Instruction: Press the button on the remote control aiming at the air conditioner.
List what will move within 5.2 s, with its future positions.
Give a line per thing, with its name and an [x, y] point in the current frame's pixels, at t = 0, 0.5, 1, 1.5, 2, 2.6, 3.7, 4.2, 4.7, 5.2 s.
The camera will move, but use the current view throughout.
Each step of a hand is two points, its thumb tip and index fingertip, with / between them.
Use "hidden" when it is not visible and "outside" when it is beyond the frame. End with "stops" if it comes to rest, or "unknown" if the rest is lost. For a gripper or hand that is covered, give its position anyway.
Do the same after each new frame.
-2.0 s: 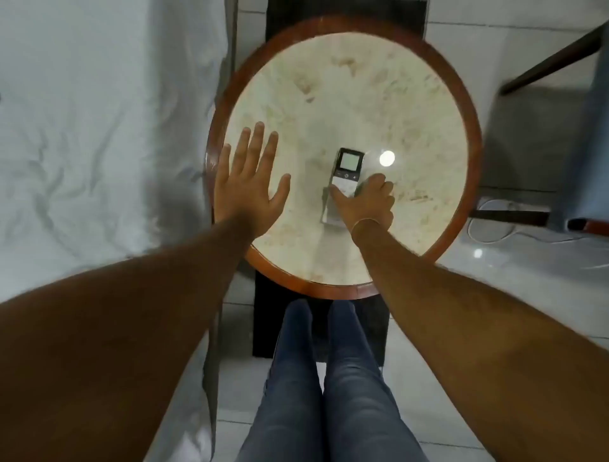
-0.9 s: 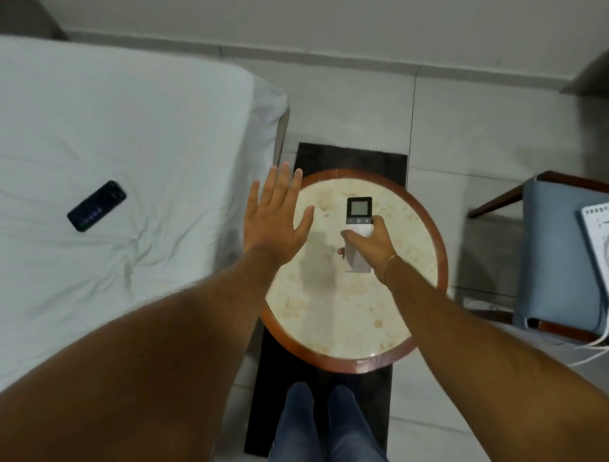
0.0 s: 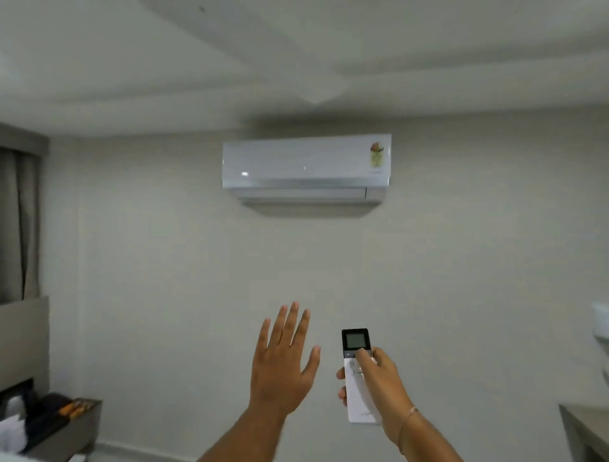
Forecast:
white and black remote control: [360, 375] [364, 319] [366, 317] [367, 315] [366, 315] [370, 316] [379, 320] stops
left hand: [314, 348]/[303, 311] [321, 296]/[309, 263] [319, 292]/[307, 260] [312, 288]/[299, 256] [309, 290]/[296, 256] [312, 291]/[299, 255] [323, 299]/[310, 263] [323, 296]/[309, 261] [321, 292]/[308, 257] [316, 288]/[303, 252]
right hand: [355, 354]/[352, 359] [359, 296]/[353, 307] [363, 294]/[354, 306] [362, 292]/[354, 303] [360, 294]/[352, 301] [365, 295]/[357, 303] [376, 314]/[362, 309] stops

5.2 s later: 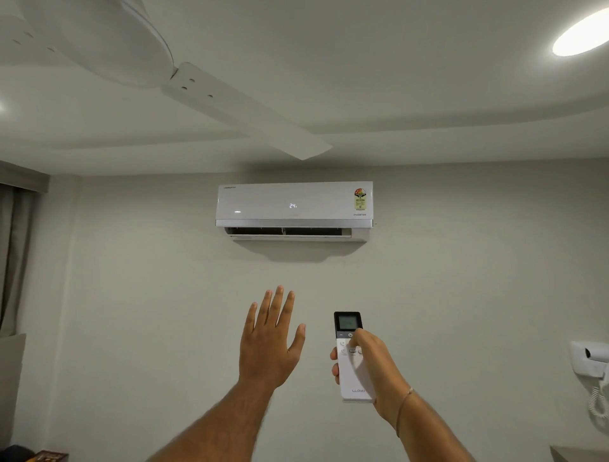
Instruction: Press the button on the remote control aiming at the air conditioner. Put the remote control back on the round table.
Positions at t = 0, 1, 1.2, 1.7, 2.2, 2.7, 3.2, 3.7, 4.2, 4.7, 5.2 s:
white and black remote control: [353, 355] [347, 355] [347, 356] [347, 353] [348, 352] [347, 352] [347, 350] [346, 347] [347, 399] outside outside
left hand: [299, 326]/[288, 293] [298, 328]/[287, 295] [299, 324]/[289, 292] [299, 323]/[289, 290] [296, 324]/[286, 290] [295, 323]/[286, 289] [294, 322]/[285, 288] [296, 322]/[286, 289] [296, 372]/[287, 337] outside outside
right hand: [350, 347]/[339, 343] [344, 344]/[334, 343] [342, 345]/[333, 343] [342, 342]/[334, 341] [342, 342]/[333, 340] [343, 342]/[333, 340] [343, 336]/[334, 337] [324, 340]/[333, 333] [333, 385]/[354, 378] outside outside

